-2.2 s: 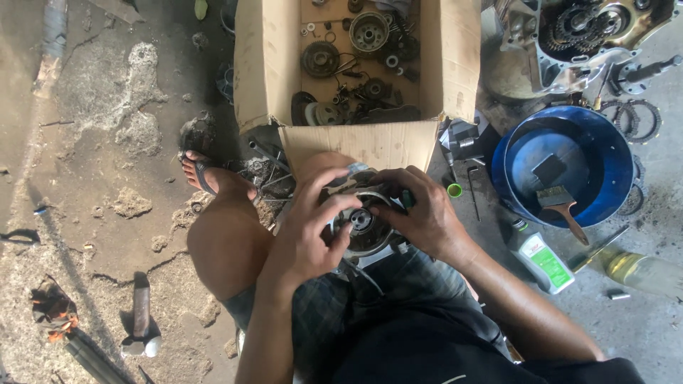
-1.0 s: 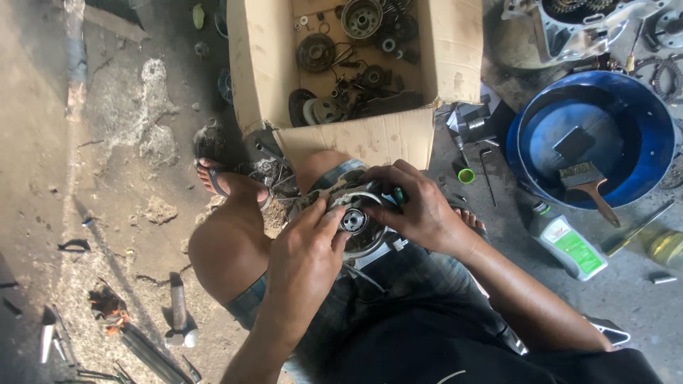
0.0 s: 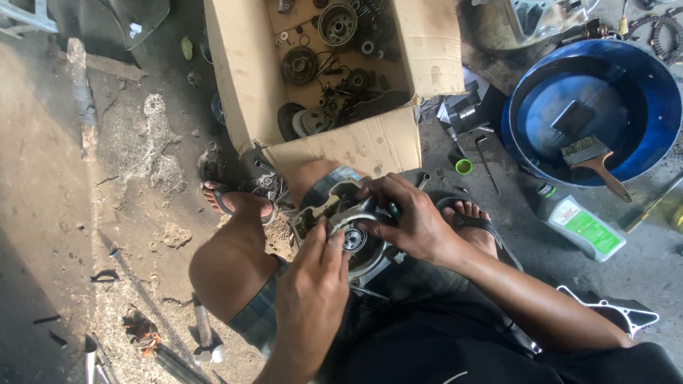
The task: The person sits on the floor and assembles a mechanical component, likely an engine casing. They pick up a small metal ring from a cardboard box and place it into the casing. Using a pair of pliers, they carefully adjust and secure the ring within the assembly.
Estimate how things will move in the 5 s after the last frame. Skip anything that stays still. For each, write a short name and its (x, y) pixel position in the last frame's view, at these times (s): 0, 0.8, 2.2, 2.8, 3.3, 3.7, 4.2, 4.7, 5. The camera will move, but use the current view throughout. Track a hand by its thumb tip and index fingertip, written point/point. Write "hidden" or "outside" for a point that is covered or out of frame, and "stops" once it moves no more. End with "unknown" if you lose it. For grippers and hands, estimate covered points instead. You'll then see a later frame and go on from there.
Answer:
silver metal engine casing: (348, 229) (352, 229) (342, 230) (343, 232) (333, 234) (332, 233) (335, 233) (330, 234) (328, 235)
green-handled pliers: (392, 209) (404, 220) (473, 200) (365, 222) (367, 227) (356, 233) (372, 235) (363, 221) (355, 242)
left hand: (340, 260)/(335, 232) (356, 261)/(351, 236) (293, 206)/(286, 198) (297, 206)/(291, 204) (288, 207)/(293, 205) (288, 206)/(292, 203) (293, 204)/(295, 200) (290, 204)/(291, 204) (286, 205)/(288, 205)
right hand: (365, 229)/(363, 197) (377, 233)/(373, 201) (523, 161)/(517, 169) (401, 221)/(404, 182) (392, 212)/(371, 201) (351, 237)/(343, 226) (361, 252)/(346, 238) (364, 212)/(355, 206) (332, 260)/(328, 252)

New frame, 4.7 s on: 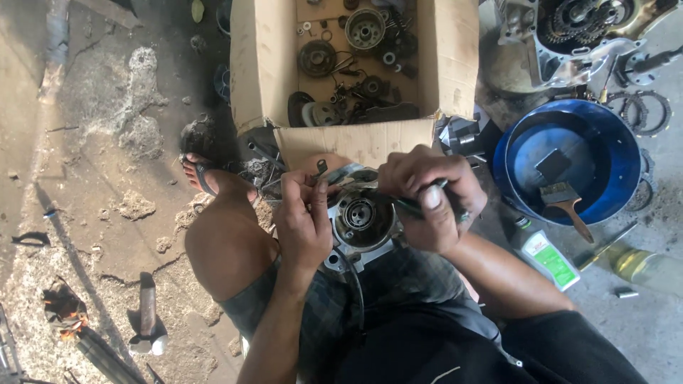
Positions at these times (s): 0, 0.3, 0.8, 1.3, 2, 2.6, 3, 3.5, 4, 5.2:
green-handled pliers: (420, 203) (419, 220) (430, 200) (422, 200) (408, 205) (445, 217) (427, 218) (422, 218) (423, 213) (408, 220)
left hand: (322, 180)/(321, 181) (316, 180)/(317, 180) (320, 183)/(321, 181) (323, 183)/(321, 182) (325, 184)/(322, 185) (326, 192)/(317, 187) (329, 191)/(320, 189) (320, 189)/(320, 191) (320, 187)/(317, 185) (354, 220)/(350, 211)
right hand: (428, 192)/(411, 188) (396, 234)/(381, 229) (416, 218)/(399, 195) (441, 207)/(446, 172) (421, 204)/(431, 184) (462, 237)/(477, 170) (438, 233)/(452, 169) (417, 231)/(419, 191) (436, 228)/(449, 181) (381, 218)/(384, 194)

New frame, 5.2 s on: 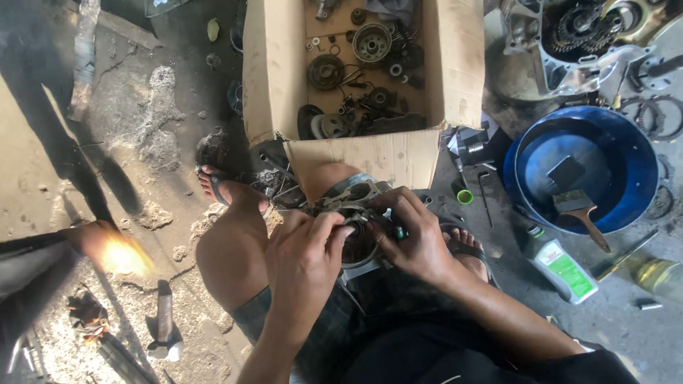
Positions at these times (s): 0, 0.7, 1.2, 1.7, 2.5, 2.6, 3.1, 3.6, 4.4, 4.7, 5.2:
silver metal engine casing: (356, 227) (361, 226) (364, 226) (364, 224) (360, 226) (360, 226) (362, 220) (366, 220) (380, 231) (375, 230) (377, 224)
green-handled pliers: (398, 229) (408, 225) (413, 224) (413, 223) (403, 217) (403, 217) (406, 213) (412, 220) (426, 245) (423, 240) (510, 201)
left hand: (344, 229)/(340, 221) (350, 228)/(349, 217) (354, 221)/(351, 210) (350, 218)/(350, 208) (346, 225)/(351, 211) (345, 222)/(352, 210) (352, 211)/(351, 205) (357, 209)/(356, 203) (377, 242)/(375, 237) (369, 235)/(367, 228) (357, 220)/(359, 212)
right hand: (372, 227)/(375, 204) (381, 221)/(384, 201) (385, 217)/(387, 199) (384, 218)/(386, 198) (375, 223)/(390, 209) (377, 222)/(389, 206) (385, 226)/(387, 198) (391, 224)/(393, 199) (411, 249)/(408, 221) (405, 242)/(409, 211) (572, 192)/(558, 184)

